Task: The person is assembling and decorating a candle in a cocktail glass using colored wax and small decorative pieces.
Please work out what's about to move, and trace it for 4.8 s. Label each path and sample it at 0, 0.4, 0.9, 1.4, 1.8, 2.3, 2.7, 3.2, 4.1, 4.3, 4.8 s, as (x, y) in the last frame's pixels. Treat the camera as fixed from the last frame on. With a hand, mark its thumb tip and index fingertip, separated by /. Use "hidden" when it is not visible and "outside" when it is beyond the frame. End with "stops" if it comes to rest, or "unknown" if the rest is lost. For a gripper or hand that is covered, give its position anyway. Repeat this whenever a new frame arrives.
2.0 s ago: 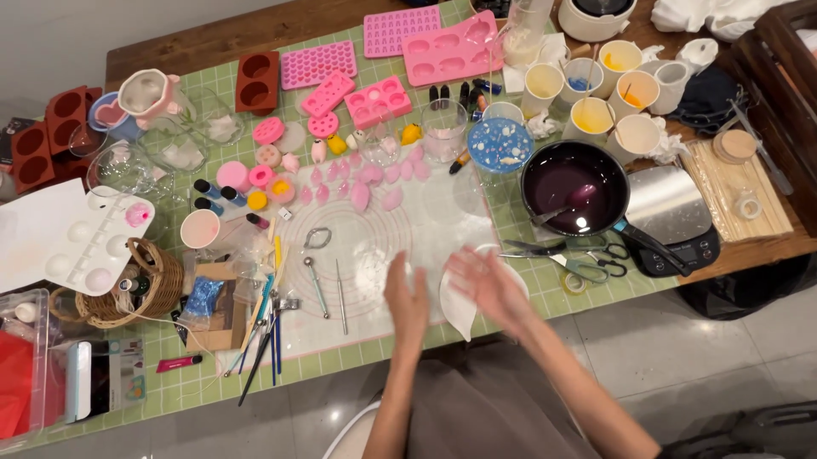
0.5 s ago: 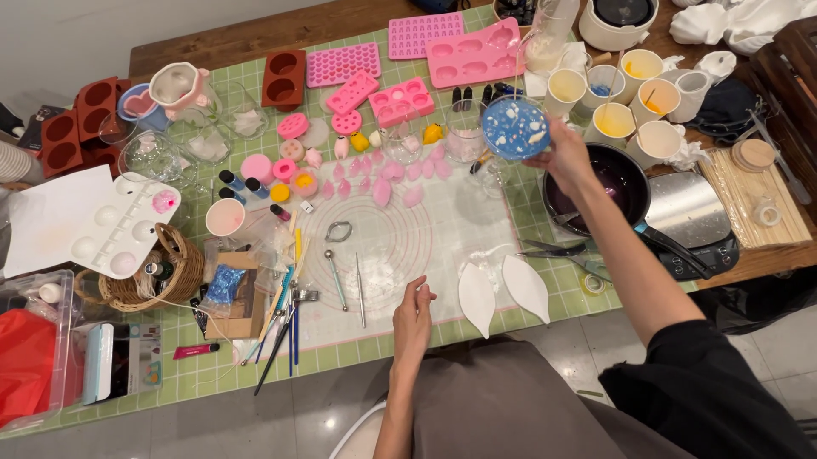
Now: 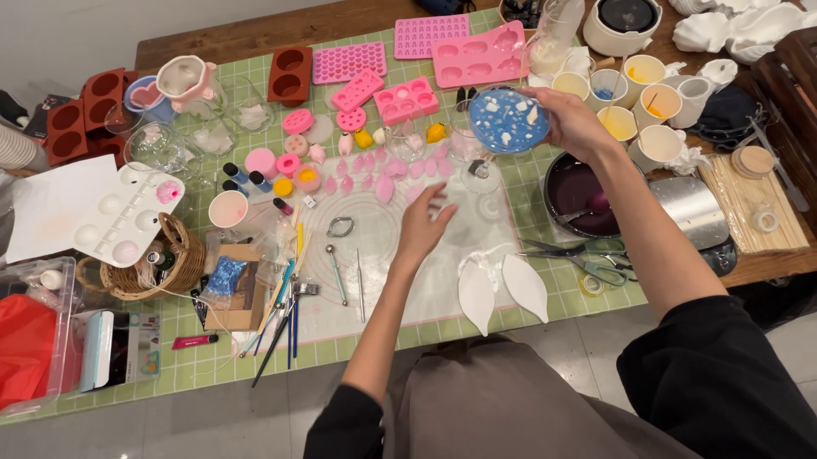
cocktail glass with blue wax: (507, 124) (493, 111) (495, 58) (506, 48) (509, 64) (516, 91) (523, 93) (520, 113) (523, 151) (522, 153) (522, 143)
left hand: (456, 208)/(444, 183) (489, 149)/(487, 143) (487, 111)/(494, 107) (493, 108)/(501, 105) (490, 115)/(494, 106) (490, 137)/(496, 125) (470, 148)/(468, 121) (445, 165)/(448, 148) (415, 195)/(418, 189) (429, 190)/(431, 183) (490, 171)/(482, 165)
right hand: (542, 90)/(517, 92) (528, 61)/(498, 69) (560, 50)/(520, 9) (515, 103)/outside (511, 121)/(547, 2) (489, 138)/(499, 99) (496, 138)/(511, 82) (492, 148)/(505, 105) (500, 165)/(516, 150) (500, 167)/(521, 147) (505, 255)/(512, 227)

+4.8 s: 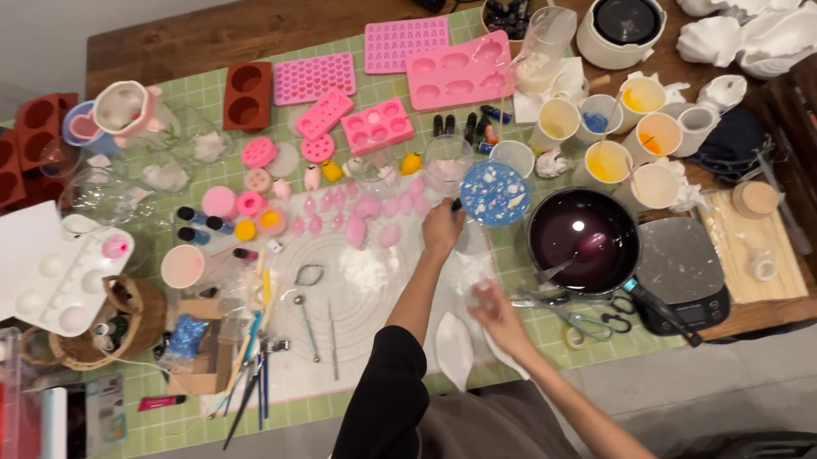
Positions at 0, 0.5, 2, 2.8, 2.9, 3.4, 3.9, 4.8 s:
small orange dye bottle with black cap: (457, 204) (440, 217) (194, 216) hidden hidden hidden (195, 237) (195, 237)
left hand: (462, 212)/(455, 204) (437, 230)/(431, 224) (202, 219)/(194, 212) (209, 230)/(202, 223) (204, 223)/(199, 218) (228, 274)/(232, 269) (249, 297)/(255, 295) (430, 288)/(430, 288)
right hand: (474, 308)/(482, 275) (461, 294)/(450, 283) (349, 317)/(344, 316) (376, 333)/(369, 332) (371, 335)/(368, 331) (357, 338)/(354, 338) (372, 345)/(368, 346) (499, 299)/(484, 300)

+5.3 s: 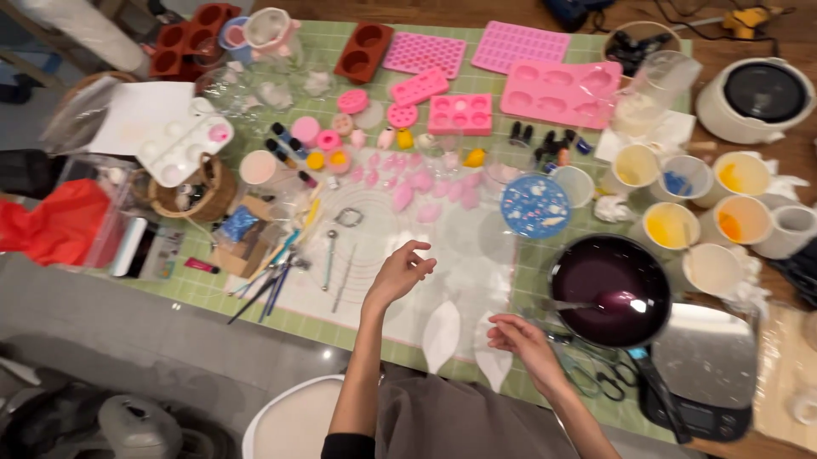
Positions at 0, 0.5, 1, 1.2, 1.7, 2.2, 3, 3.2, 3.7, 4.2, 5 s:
white plastic paint palette: (185, 148) (185, 148) (185, 148) (193, 136) (179, 139) (82, 91) (100, 102) (103, 100) (126, 113) (150, 113) (150, 113)
left hand: (431, 261)/(427, 250) (271, 188)/(268, 173) (150, 130)/(131, 121) (159, 151)/(142, 146) (146, 149)/(132, 147) (46, 126)/(39, 123) (89, 145)/(83, 136) (99, 147)/(96, 137) (114, 153)/(113, 144) (125, 143)/(118, 136) (338, 228)/(339, 224)
right hand: (503, 325)/(491, 322) (466, 303)/(457, 301) (432, 292)/(426, 290) (417, 274)/(412, 275) (413, 259)/(409, 261) (412, 258)/(408, 260) (412, 260)/(408, 262) (413, 262)/(409, 264) (408, 257)/(405, 258) (420, 270)/(416, 270) (426, 300)/(424, 298)

